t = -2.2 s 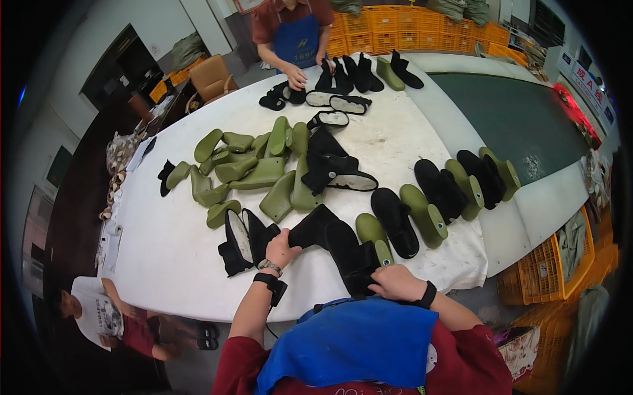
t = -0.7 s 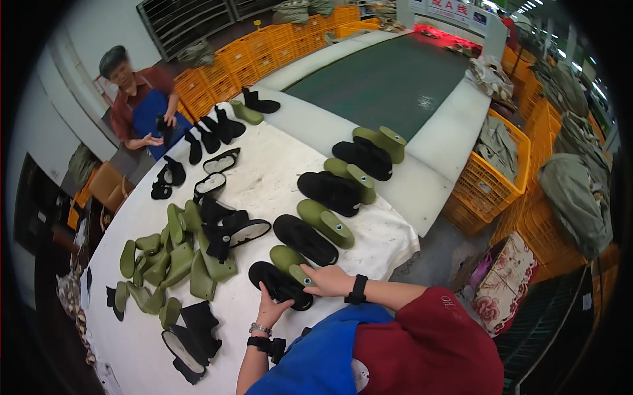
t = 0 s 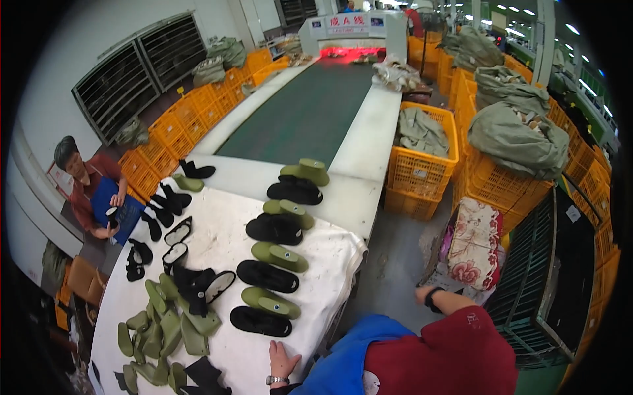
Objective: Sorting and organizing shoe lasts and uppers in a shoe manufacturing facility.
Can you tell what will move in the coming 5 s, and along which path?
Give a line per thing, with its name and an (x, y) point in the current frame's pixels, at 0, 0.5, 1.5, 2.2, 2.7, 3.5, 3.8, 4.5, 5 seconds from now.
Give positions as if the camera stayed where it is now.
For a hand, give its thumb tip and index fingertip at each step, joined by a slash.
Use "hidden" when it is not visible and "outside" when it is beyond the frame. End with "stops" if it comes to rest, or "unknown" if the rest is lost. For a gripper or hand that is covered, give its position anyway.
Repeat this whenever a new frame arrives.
green shoe last: (307, 172) (307, 172) (293, 167) (352, 122) (370, 125) stops
black boot upper: (295, 191) (295, 191) (298, 185) (353, 139) (346, 134) (356, 136) stops
green shoe last: (290, 212) (290, 212) (290, 212) (290, 212) (290, 212) (282, 204) (341, 159) (366, 155) (366, 155)
black boot upper: (274, 229) (274, 229) (274, 229) (274, 229) (274, 229) (281, 226) (341, 178) (344, 168) (344, 168)
green shoe last: (280, 256) (280, 256) (280, 256) (280, 256) (280, 256) (280, 256) (280, 256) (280, 256) (279, 232)
black boot upper: (268, 276) (268, 276) (268, 276) (268, 276) (268, 276) (268, 276) (268, 276) (268, 276) (273, 257)
green shoe last: (271, 302) (271, 302) (271, 302) (271, 302) (271, 302) (271, 302) (271, 302) (271, 302) (276, 278)
black boot upper: (261, 322) (261, 322) (261, 322) (261, 322) (261, 322) (261, 322) (261, 322) (257, 319) (267, 301)
left hand: (300, 357)/(279, 343) (305, 356)/(282, 344) (293, 355)/(273, 362) (296, 365)/(282, 366) (300, 354)/(276, 361) (269, 353)/(255, 360) (248, 334)/(244, 340) (251, 315)/(239, 327) (269, 303)/(251, 311)
right hand: (417, 302)/(419, 299) (377, 247)/(376, 240) (312, 172)/(310, 169) (363, 136)/(363, 127) (350, 132)/(345, 121) (299, 213)/(297, 211) (356, 170)/(356, 165) (280, 264)/(265, 250) (282, 259)/(280, 253)

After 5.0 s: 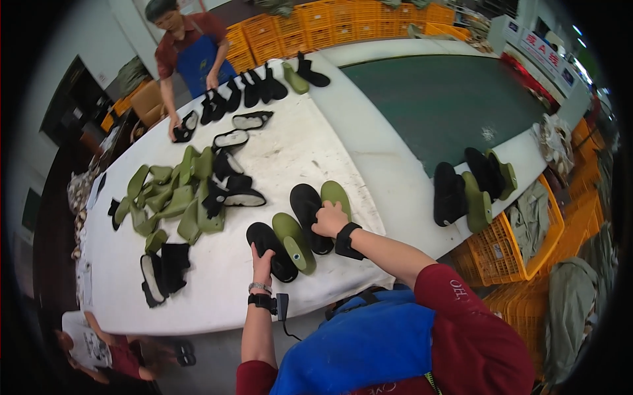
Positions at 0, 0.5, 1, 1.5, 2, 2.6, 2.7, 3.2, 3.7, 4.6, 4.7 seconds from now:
green shoe last: (336, 200) (397, 183) (408, 192) stops
black boot upper: (311, 217) (377, 191) (385, 188) stops
green shoe last: (294, 242) (363, 215) stops
black boot upper: (271, 251) (338, 221) stops
left hand: (272, 252)/(254, 242) (342, 221)/(318, 213) (304, 268)/(297, 262) (320, 338)/(303, 330) (264, 330)/(240, 280) outside outside (204, 214)/(190, 198) (209, 221)/(190, 203) (371, 299)/(379, 271) (391, 299)/(401, 274)
right hand: (317, 227)/(321, 218) (392, 195)/(394, 193) (399, 232)/(397, 229) (378, 264)/(382, 262) (392, 253)/(398, 248) (380, 264)/(384, 263) (379, 264)/(384, 263) (375, 268)/(381, 267) (363, 273)/(366, 274) (390, 290)/(387, 287) (424, 289)/(421, 285)

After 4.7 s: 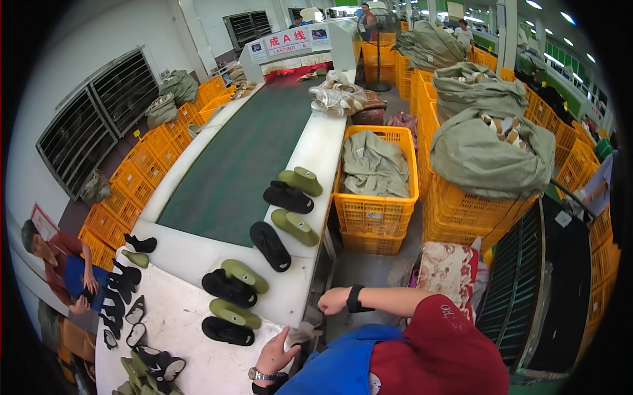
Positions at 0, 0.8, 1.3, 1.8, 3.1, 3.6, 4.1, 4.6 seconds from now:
green shoe last: (302, 181) (300, 179) (258, 162) (242, 185) (249, 175) stops
black boot upper: (288, 197) (288, 197) (288, 197) (288, 197) (241, 203) (242, 195) stops
black boot upper: (270, 246) (271, 239) (270, 240) (271, 245) (271, 245) (269, 244) (266, 245) (254, 237)
left hand: (299, 348)/(287, 327) (295, 259)/(277, 238) (297, 253)/(277, 243) (302, 248)/(280, 247) (309, 249)/(282, 241) (303, 247)/(277, 240) (289, 244)/(282, 248) (291, 246)/(287, 243)
right hand: (329, 313)/(327, 312) (316, 188)/(312, 169) (262, 154)/(267, 156) (253, 188)/(248, 177) (252, 195)/(249, 195) (289, 198)/(278, 200) (286, 231)/(273, 229) (259, 225)/(246, 222)

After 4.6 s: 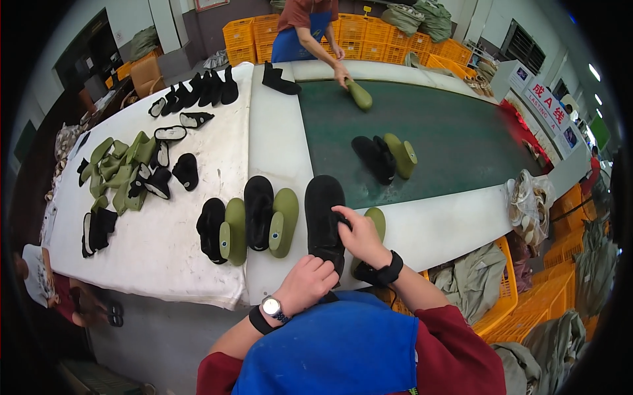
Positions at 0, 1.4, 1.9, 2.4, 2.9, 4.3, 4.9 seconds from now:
green shoe last: (374, 225) (374, 225) (374, 225) (374, 225) (376, 235) (391, 218) (390, 218)
black boot upper: (325, 223) (315, 237) (324, 237) (353, 231) (320, 244) (351, 236) (348, 237)
left hand: (329, 283)/(329, 279) (294, 264)/(293, 244) (309, 269)/(303, 265) (316, 254)/(312, 250) (310, 262)/(308, 258) (349, 283)/(352, 249) (356, 281)/(350, 256)
right hand: (340, 226)/(335, 207) (328, 242)/(319, 228) (337, 248)/(329, 233) (377, 238)/(371, 225) (360, 261)/(360, 248) (396, 253)/(393, 243) (391, 251)/(387, 237)

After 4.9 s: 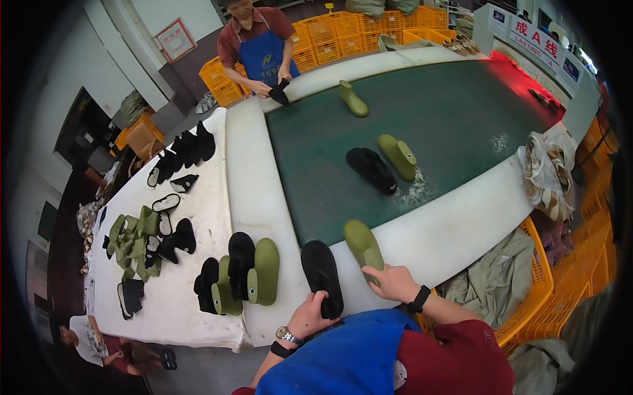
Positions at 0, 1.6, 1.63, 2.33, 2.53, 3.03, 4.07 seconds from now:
green shoe last: (364, 250) (322, 194) (319, 196) (303, 206) stops
black boot upper: (322, 277) (321, 273) (321, 274) (315, 273) (289, 291) (265, 351) (163, 357)
left hand: (338, 319)/(327, 296) (336, 318)/(324, 294) (336, 318)/(324, 294) (336, 314)/(324, 290) (339, 312)/(330, 282) (294, 377)/(277, 372) (243, 333)/(232, 317)
right hand: (373, 282)/(366, 269) (324, 221)/(318, 216) (323, 223)/(317, 218) (317, 239)/(304, 225) (347, 277)/(334, 261) (319, 310)/(326, 304) (315, 307)/(321, 301)

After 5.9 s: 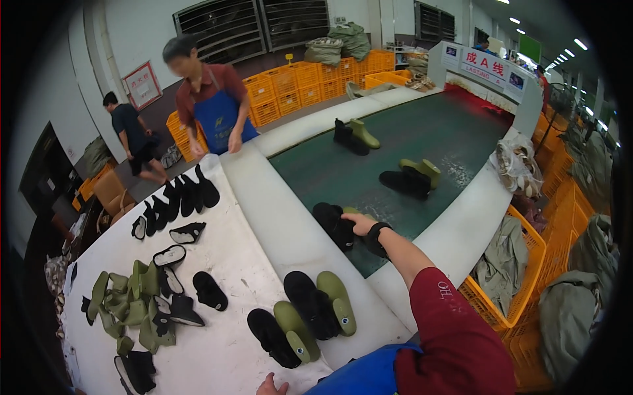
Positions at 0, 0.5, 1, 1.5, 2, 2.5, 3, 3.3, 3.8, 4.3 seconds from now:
left hand: (286, 384)/(272, 373) (291, 390)/(276, 381) outside outside unknown
right hand: (354, 226)/(343, 212) (395, 190)/(393, 182) (379, 232)/(371, 230) (372, 297)/(355, 287) (367, 306)/(349, 294) (368, 310)/(350, 295) (360, 313)/(342, 297) (357, 314)/(342, 302) (353, 301)/(343, 288) (330, 314)/(325, 296)

